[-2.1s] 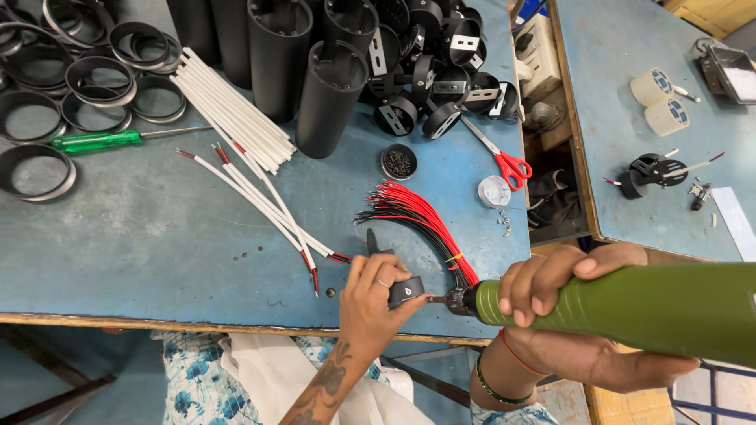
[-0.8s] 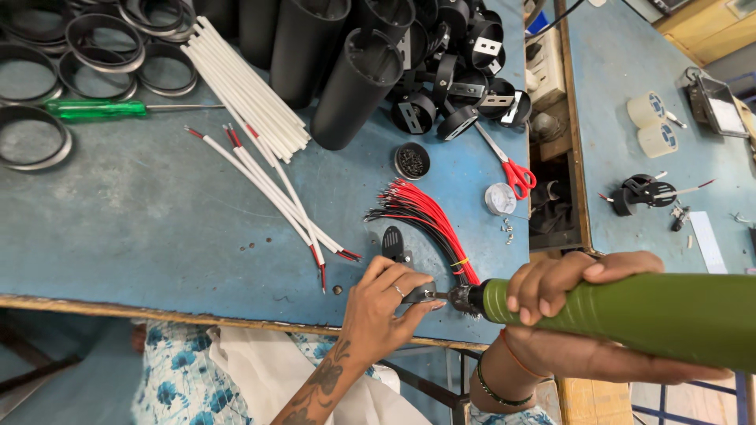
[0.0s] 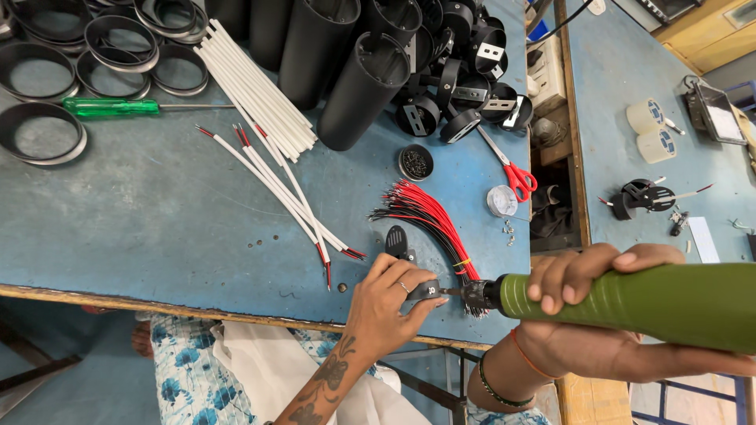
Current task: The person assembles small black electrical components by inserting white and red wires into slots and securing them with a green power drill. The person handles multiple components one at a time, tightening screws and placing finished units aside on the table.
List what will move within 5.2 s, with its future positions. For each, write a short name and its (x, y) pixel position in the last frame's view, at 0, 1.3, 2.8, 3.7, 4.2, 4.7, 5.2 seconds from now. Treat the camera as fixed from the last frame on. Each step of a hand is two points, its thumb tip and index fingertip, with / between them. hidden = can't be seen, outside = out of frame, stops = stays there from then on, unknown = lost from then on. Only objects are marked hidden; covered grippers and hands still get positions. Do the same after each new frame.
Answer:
green power drill: (614, 301) (642, 146) (642, 146) (640, 304) (624, 299) (626, 300) (625, 291)
black round component with bracket: (413, 277) (415, 273) (416, 267) (429, 281) (432, 275) stops
left hand: (442, 301)/(431, 277) (422, 292)/(422, 267) (414, 307)/(431, 278) (439, 308)/(441, 274) (440, 301)/(443, 274) (451, 301)/(444, 272) (451, 302)/(445, 274)
right hand: (741, 390)/(610, 286) (422, 301)/(435, 258) (596, 279)/(645, 234) outside/(687, 273) (749, 362)/(651, 270) outside/(656, 275) (746, 348)/(641, 263)

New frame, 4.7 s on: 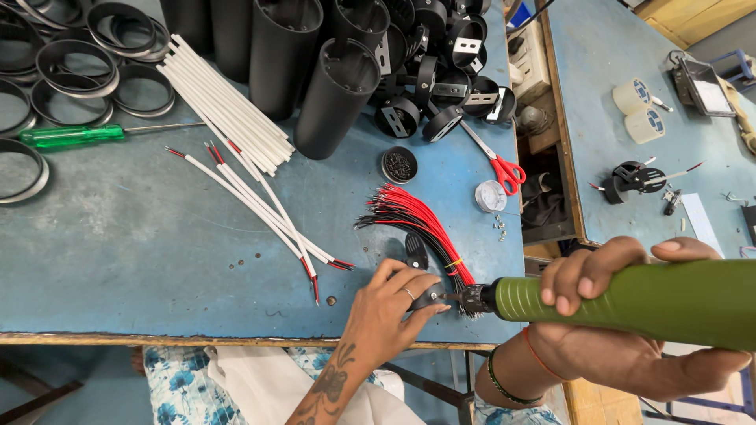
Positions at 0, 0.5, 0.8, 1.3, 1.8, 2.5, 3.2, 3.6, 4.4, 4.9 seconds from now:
green power drill: (620, 300) (618, 292) (614, 292) (609, 296) (606, 284) (605, 285) (622, 303) (660, 242) stops
left hand: (442, 309)/(434, 279) (443, 310)/(435, 281) (443, 312)/(436, 283) (443, 313)/(437, 284) (442, 312)/(436, 282) (441, 310)/(434, 282) (441, 309)/(433, 281) (425, 296)/(431, 275) (417, 299)/(429, 277) (416, 299)/(426, 276)
right hand: outside/(648, 273) (747, 348)/(632, 262) (748, 357)/(631, 259) (742, 364)/(625, 268) (730, 346)/(622, 247) (747, 350)/(624, 253) outside/(692, 259) (468, 317)/(533, 295) (417, 317)/(434, 282) (426, 306)/(435, 280)

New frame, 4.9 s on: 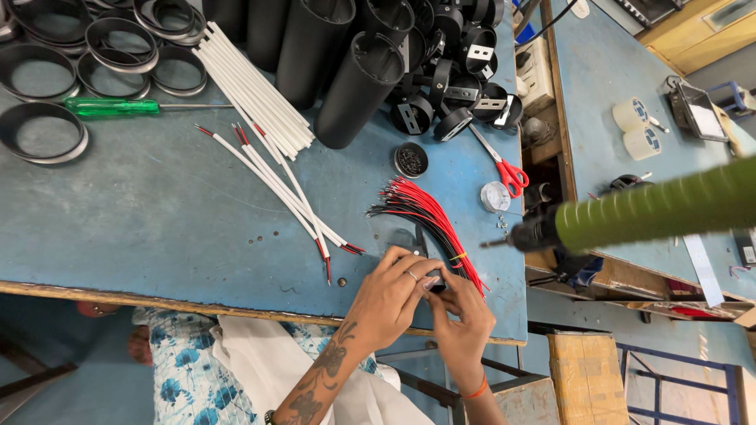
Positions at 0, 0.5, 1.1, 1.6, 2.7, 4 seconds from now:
black round component with bracket: (430, 274) (426, 265) (386, 258) (386, 258) (395, 248) (355, 261)
white cable with red wire ends: (305, 201) (305, 201) (298, 188) (272, 199) (458, 257) (529, 258)
left hand: (428, 281)/(438, 261) (434, 288)/(427, 257) (299, 167)/(279, 180) (258, 160)/(259, 170) (420, 264)/(392, 226) (335, 246)/(358, 236)
right hand: (434, 293)/(444, 268) (433, 288)/(443, 264) (416, 286)/(432, 261) (422, 291)/(429, 273) (439, 288)/(432, 280) (466, 264)/(460, 258)

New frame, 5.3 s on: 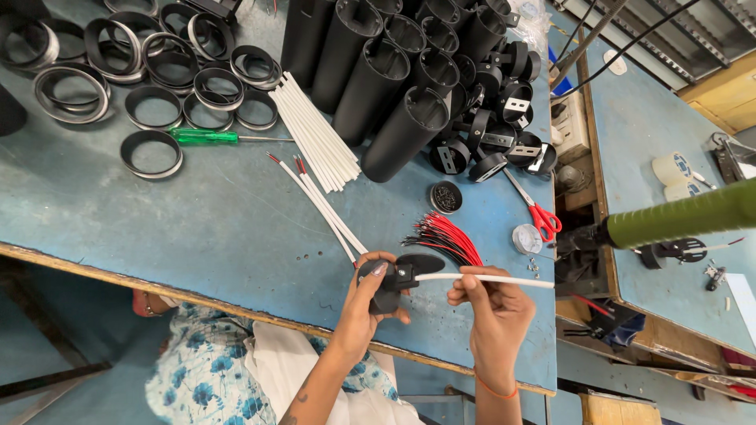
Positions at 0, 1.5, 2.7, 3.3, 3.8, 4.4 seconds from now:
white cable with red wire ends: (484, 277) (453, 269) (406, 274) (397, 272) stops
left hand: (379, 267)/(394, 260) (406, 292)/(376, 250) (355, 257)/(381, 240) (352, 255)/(378, 238) (351, 255)/(379, 237) (367, 259)/(381, 241)
right hand: (470, 276)/(466, 269) (483, 269)/(481, 262) (469, 283)/(469, 272) (466, 283)/(469, 271) (449, 286)/(454, 266) (444, 283)/(450, 260)

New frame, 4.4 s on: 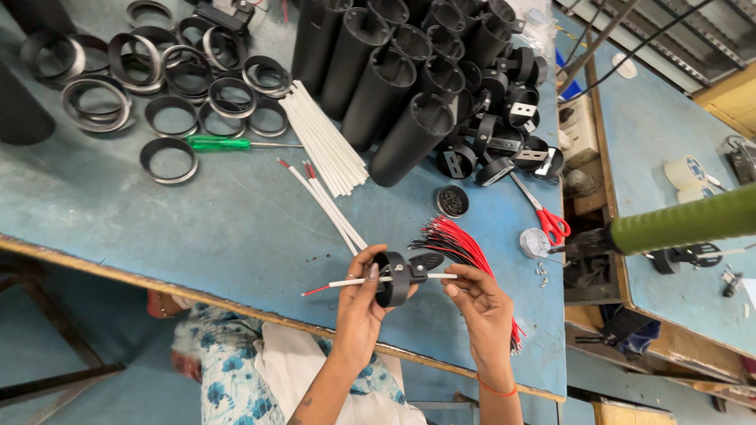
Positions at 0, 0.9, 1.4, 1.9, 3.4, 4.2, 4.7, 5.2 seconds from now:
black round component with bracket: (400, 276) (400, 280) (401, 280) (421, 301) (440, 293) (469, 302) (429, 283) (435, 283)
white cable with red wire ends: (399, 277) (399, 280) (404, 280) (419, 299) (440, 309) (465, 318) (433, 300) (438, 292)
left hand: (371, 266)/(385, 248) (368, 268)/(385, 248) (376, 273)/(386, 254) (419, 305)/(423, 280) (437, 328)/(438, 290) (477, 319)/(471, 273) (432, 279)/(431, 261) (436, 279)/(433, 254)
right hand: (449, 290)/(454, 267) (457, 287)/(459, 276) (461, 286)/(466, 267) (429, 326)/(444, 280) (442, 324)/(447, 293) (476, 309)/(479, 289) (476, 282)/(460, 280) (440, 317)/(447, 320)

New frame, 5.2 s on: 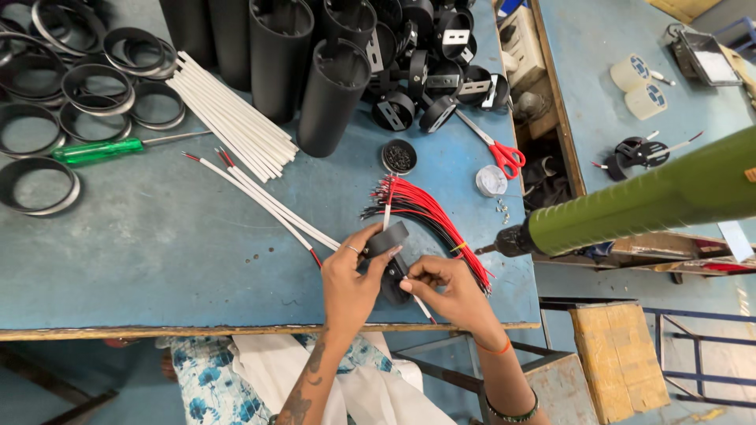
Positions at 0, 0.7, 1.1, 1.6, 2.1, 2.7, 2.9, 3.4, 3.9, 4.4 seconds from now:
black round component with bracket: (390, 255) (389, 257) (387, 257) (386, 255) (375, 248) (376, 253) (376, 254) (376, 251) (377, 253) (380, 255)
left hand: (390, 249)/(381, 223) (385, 253)/(376, 227) (382, 253)/(374, 227) (384, 251)/(376, 228) (375, 243)/(363, 222) (375, 246)/(363, 226) (374, 247)/(361, 227) (374, 246)/(362, 225) (376, 246)/(363, 225) (378, 250)/(366, 227)
right hand: (404, 286)/(412, 286) (405, 286)/(409, 293) (408, 289)/(410, 291) (410, 293)/(413, 285) (443, 301)/(433, 310) (443, 323)/(441, 332) (443, 324)/(441, 332) (471, 293)/(453, 301) (442, 317)/(436, 320) (434, 327)/(432, 327)

